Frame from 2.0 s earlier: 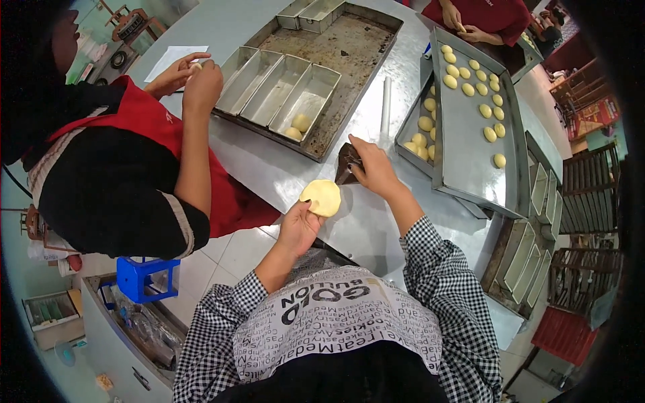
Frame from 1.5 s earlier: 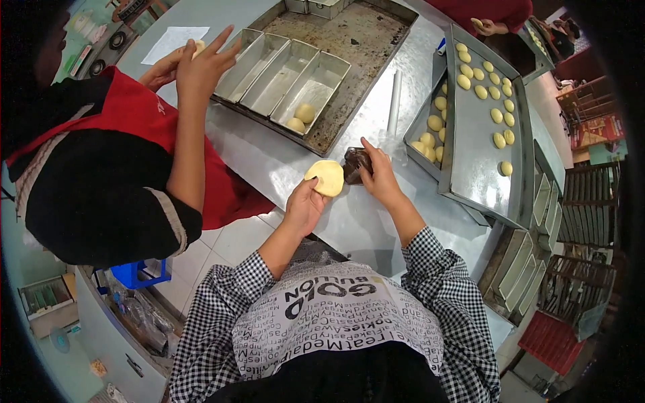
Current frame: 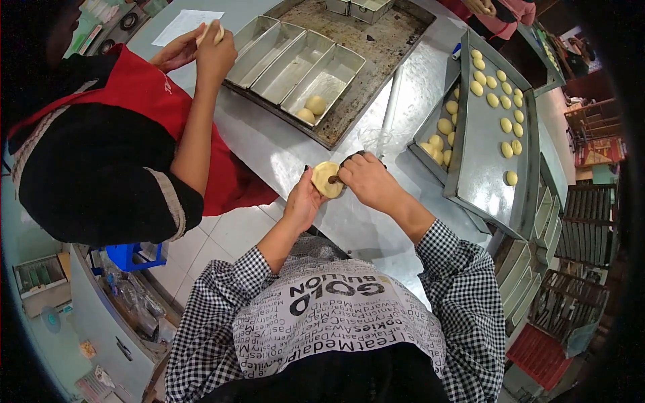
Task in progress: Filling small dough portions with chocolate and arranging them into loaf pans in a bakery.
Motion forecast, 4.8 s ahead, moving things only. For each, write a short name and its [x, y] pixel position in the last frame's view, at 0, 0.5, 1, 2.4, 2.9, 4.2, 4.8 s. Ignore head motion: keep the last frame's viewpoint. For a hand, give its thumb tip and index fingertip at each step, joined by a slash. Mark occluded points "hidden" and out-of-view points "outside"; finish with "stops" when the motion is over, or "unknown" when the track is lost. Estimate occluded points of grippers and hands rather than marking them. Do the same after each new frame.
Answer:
yellow dough portion with chocolate filling: [326, 179] [326, 180] [324, 180] [332, 184] [388, 216] [400, 238] [391, 235]
plastic piping bag of chocolate: [349, 164] [348, 165] [346, 165] [363, 160] stops
left hand: [307, 167]/[328, 168] [305, 166]/[328, 167] [303, 166]/[327, 168] [299, 169]/[336, 168] [354, 190]/[395, 200] [396, 234]/[408, 226] [392, 244]/[403, 225]
right hand: [350, 180]/[347, 177] [347, 180]/[346, 177] [346, 181]/[342, 180] [380, 162]/[385, 147] [394, 243]/[391, 238] [415, 253]/[423, 245] [414, 250]/[417, 240]

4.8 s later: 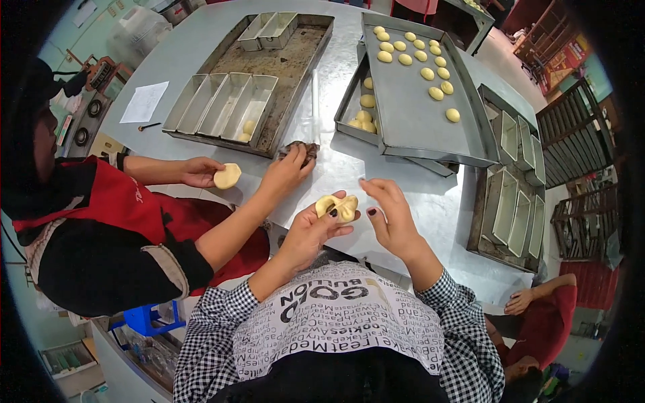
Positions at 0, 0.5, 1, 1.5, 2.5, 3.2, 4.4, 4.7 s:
yellow dough portion with chocolate filling: [338, 208] [343, 206] [345, 198] [344, 207] [353, 204] [348, 212] [342, 215] [339, 221]
left hand: [339, 213]/[348, 195] [315, 200]/[352, 194] [307, 200]/[347, 188] [318, 205]/[353, 193] [334, 204]/[345, 186] stops
right hand: [364, 211]/[358, 199] [359, 216]/[361, 206] [357, 207]/[363, 188] [359, 212]/[356, 202] [365, 208]/[370, 197] [359, 222]/[351, 207] [354, 222]/[348, 206] [354, 228]/[344, 215]

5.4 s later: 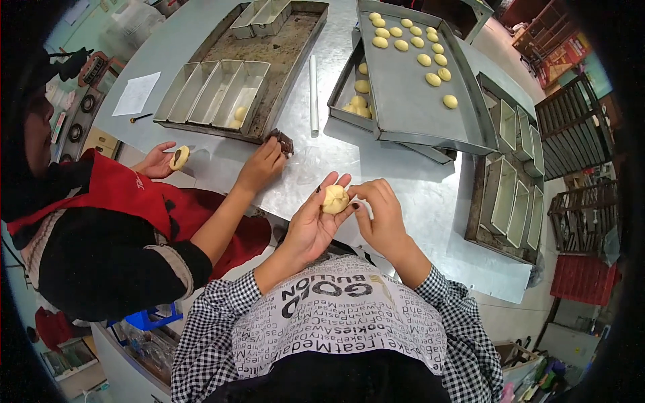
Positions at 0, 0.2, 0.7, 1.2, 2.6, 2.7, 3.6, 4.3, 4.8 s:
left hand: [321, 188]/[337, 174] [325, 190]/[340, 173] [327, 187]/[347, 174] [338, 194]/[362, 189] [295, 198]/[297, 182] [298, 202]/[301, 186] [302, 209]/[303, 193] [291, 201]/[294, 185] [278, 197]/[281, 182]
right hand: [355, 204]/[355, 198] [350, 208]/[348, 198] [356, 207]/[355, 195] [363, 213]/[352, 203] [356, 186]/[359, 183] [353, 194]/[355, 191] [355, 198]/[353, 193] [350, 191]/[354, 189] [358, 194]/[360, 191]

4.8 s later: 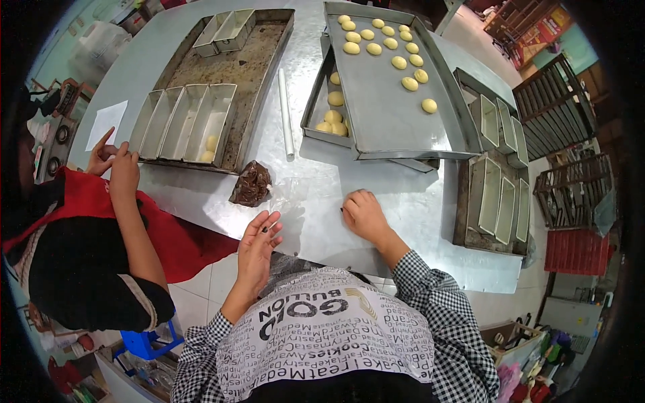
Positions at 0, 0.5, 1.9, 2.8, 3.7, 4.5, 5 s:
yellow dough portion with chocolate filling: hidden [355, 214] [215, 132] stops
plain yellow dough portion: [429, 106] [429, 106] [429, 106] [429, 106] [429, 106] [428, 106] [330, 200]
left hand: [267, 230]/[268, 213] [243, 237]/[246, 218] [223, 261]/[222, 243] [229, 256]/[228, 238] [223, 251]/[225, 235] [260, 252]/[259, 235] [337, 208]/[342, 190]
right hand: [347, 213]/[349, 210] [375, 213]/[383, 196] [222, 139]/[220, 130] [232, 131]/[224, 133] [320, 65]/[323, 67] [425, 104]/[430, 98] [341, 218]/[327, 188]

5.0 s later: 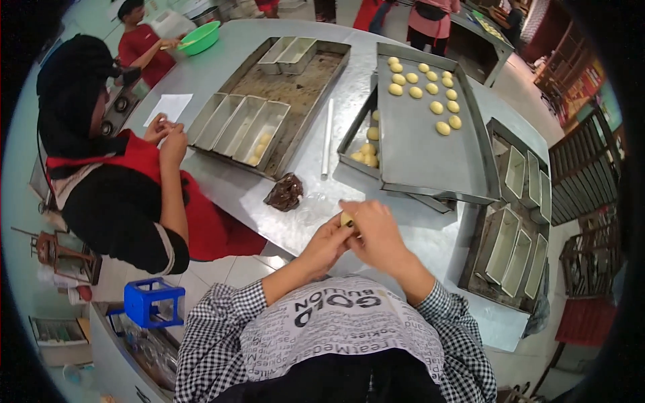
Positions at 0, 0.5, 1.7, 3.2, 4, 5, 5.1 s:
plain yellow dough portion: [347, 219] [344, 243] [255, 198] [298, 215] [317, 252] [307, 266] [305, 268]
left hand: [351, 226]/[359, 212] [337, 245]/[348, 238] [267, 204]/[249, 189] [292, 218]/[294, 203] [311, 257]/[320, 248] [301, 274]/[307, 264] [299, 276]/[304, 265]
right hand: [352, 235]/[345, 206] [343, 255]/[345, 227] [313, 176]/[301, 169] [299, 217]/[292, 192] [321, 259]/[314, 238] [309, 265]/[302, 261] [308, 263]/[302, 263]

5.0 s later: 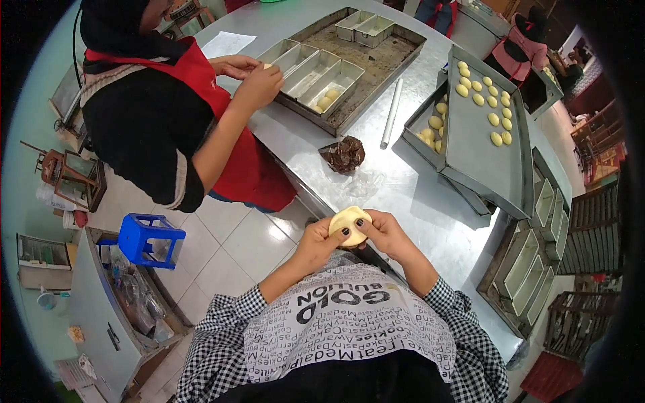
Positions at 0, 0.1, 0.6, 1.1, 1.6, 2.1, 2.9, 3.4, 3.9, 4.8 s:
plain yellow dough portion: [350, 226] [348, 227] [338, 207] [344, 222] [357, 220] [361, 217] [355, 203] [347, 191] [340, 195] [333, 193]
left hand: [348, 230]/[355, 222] [346, 231]/[352, 221] [330, 215]/[341, 205] [326, 210]/[344, 207] [352, 215]/[360, 204] [359, 213]/[368, 208] [335, 191]/[353, 187] [332, 183]/[347, 184] [331, 195]/[341, 199] [334, 194]/[339, 194]
right hand: [356, 223]/[346, 219] [357, 221]/[346, 220] [341, 222]/[336, 206] [354, 221]/[344, 215] [365, 219]/[354, 215] [375, 213]/[363, 212] [366, 211]/[359, 200] [360, 175]/[351, 174] [345, 176]/[338, 186] [340, 174]/[334, 173]

